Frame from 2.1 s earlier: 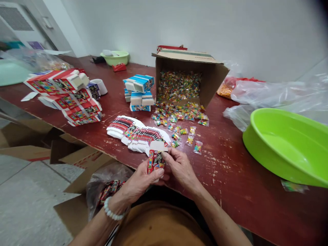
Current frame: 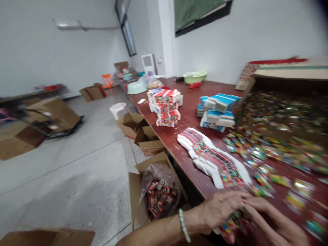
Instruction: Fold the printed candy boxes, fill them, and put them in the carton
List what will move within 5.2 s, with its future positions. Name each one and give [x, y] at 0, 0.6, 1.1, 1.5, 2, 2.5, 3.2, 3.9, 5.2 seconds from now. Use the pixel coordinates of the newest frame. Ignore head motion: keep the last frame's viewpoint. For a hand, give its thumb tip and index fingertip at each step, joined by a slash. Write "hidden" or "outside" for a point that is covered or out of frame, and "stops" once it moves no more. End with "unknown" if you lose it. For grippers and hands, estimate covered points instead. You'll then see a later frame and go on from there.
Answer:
red printed candy box: [232, 223] [239, 221] outside [199, 240] [234, 220] [230, 218] [230, 222] [219, 214] hidden
red printed candy box: hidden [233, 174] [233, 174] [233, 174] [233, 174] [233, 174] [233, 174] [233, 174] [241, 185]
small clear candy packet: [316, 226] [316, 226] [308, 223] [302, 221] [240, 207] hidden hidden hidden hidden
left hand: [242, 199]/[251, 197] [237, 185]/[251, 198] [252, 227]/[251, 219] [193, 244]/[197, 238] outside/[247, 224] [234, 193]/[249, 220] [229, 187]/[252, 215] [228, 196]/[237, 193] [224, 180]/[221, 164]
right hand: [244, 204]/[241, 206] [259, 205]/[243, 205] [298, 212]/[292, 200] [303, 213]/[305, 215] [248, 203]/[250, 204] [258, 211]/[245, 197] [240, 205]/[235, 206] [229, 208]/[228, 203] [269, 188]/[265, 190]

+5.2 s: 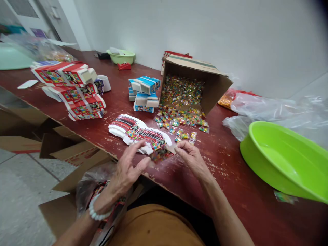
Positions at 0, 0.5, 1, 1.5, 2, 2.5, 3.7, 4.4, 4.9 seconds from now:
red printed candy box: [161, 154] [160, 182] [162, 168] [161, 179] [160, 185] [160, 185] [152, 206] [140, 201] [145, 194]
small clear candy packet: [179, 149] [179, 149] [179, 149] [179, 149] [179, 149] [179, 149] [180, 156] [152, 176] [153, 180]
left hand: [148, 158]/[148, 144] [168, 193]/[173, 188] [170, 178]/[167, 164] [163, 170]/[160, 160] [165, 171]/[156, 160] [158, 162]/[169, 165] [152, 195]/[155, 179] [141, 209]/[148, 189] [146, 174]/[157, 177]
right hand: [176, 148]/[176, 150] [170, 161]/[166, 159] [166, 164]/[163, 164] [167, 166]/[166, 162] [165, 168]/[168, 169] [164, 167]/[162, 170] [178, 154]/[181, 153] [152, 178]/[154, 168] [154, 176]/[152, 169]

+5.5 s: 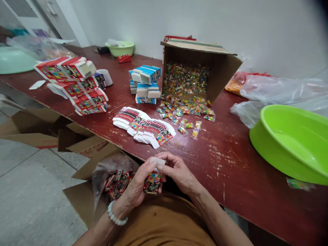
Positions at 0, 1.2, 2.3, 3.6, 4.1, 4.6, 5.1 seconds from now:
red printed candy box: [163, 137] [163, 137] [163, 137] [164, 160] [166, 161] [165, 173] [160, 174]
left hand: [156, 162]/[161, 162] [152, 160]/[158, 158] [122, 151]/[119, 142] [176, 174]/[176, 168] [171, 166]/[166, 154] [165, 160]/[166, 156] [162, 154]/[170, 155]
right hand: [158, 166]/[156, 162] [152, 171]/[151, 163] [171, 132]/[176, 133] [168, 154]/[167, 157] [169, 157]/[173, 142] [170, 155]/[172, 160] [169, 159]/[165, 163]

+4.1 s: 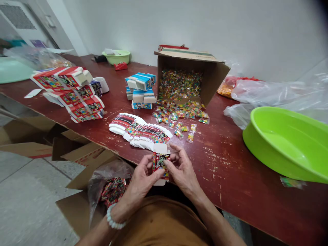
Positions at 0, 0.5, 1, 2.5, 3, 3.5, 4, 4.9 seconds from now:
red printed candy box: [161, 165] [160, 178] [156, 178] [156, 194] [148, 174] [155, 177] [152, 184] [136, 182]
small clear candy packet: [191, 137] [191, 137] [191, 137] [190, 135] [177, 147] hidden hidden hidden
left hand: [166, 170]/[161, 158] [160, 164]/[161, 161] [157, 159]/[166, 160] [154, 182]/[154, 181] [154, 175]/[156, 167] [162, 171]/[164, 167] [155, 158]/[162, 166] [139, 167]/[143, 159]
right hand: [164, 161]/[168, 146] [165, 159]/[167, 164] [163, 163]/[161, 167] [190, 138]/[193, 134] [179, 147]/[178, 146] [167, 162]/[164, 160] [160, 169]/[155, 169] [155, 163]/[155, 158]

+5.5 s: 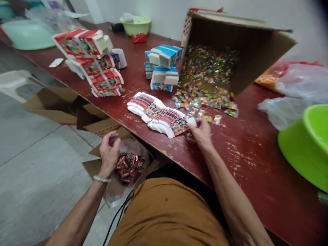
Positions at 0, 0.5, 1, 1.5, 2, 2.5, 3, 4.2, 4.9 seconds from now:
red printed candy box: [180, 127] [174, 163] [175, 154] [178, 163] [175, 161] [173, 160] [175, 167] [169, 163] [164, 169]
left hand: [118, 139]/[115, 132] [182, 176]/[189, 175] [189, 160]/[187, 161] [178, 154]/[174, 145] [178, 151]/[173, 145] [173, 143]/[180, 149] [179, 157]/[180, 152] [177, 166]/[175, 155] [165, 142]/[174, 145]
right hand: [185, 123]/[191, 122] [181, 148]/[180, 142] [181, 150]/[177, 149] [185, 147]/[183, 148] [184, 148]/[182, 150] [179, 144]/[179, 146] [184, 141]/[181, 144] [184, 147]/[183, 147] [173, 156]/[169, 157]

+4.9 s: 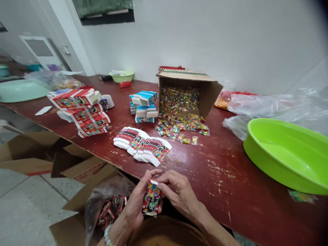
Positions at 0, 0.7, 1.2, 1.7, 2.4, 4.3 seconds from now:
red printed candy box: [161, 153] [161, 153] [161, 153] [162, 154] [159, 188] [106, 213]
left hand: [151, 172]/[161, 172] [155, 180]/[162, 173] [122, 187]/[122, 182] [137, 171]/[135, 161] [167, 198]/[174, 194] [115, 208]/[114, 193]
right hand: [158, 184]/[156, 185] [155, 190]/[154, 191] [171, 149]/[172, 144] [170, 147]/[173, 149] [165, 169]/[163, 166] unknown

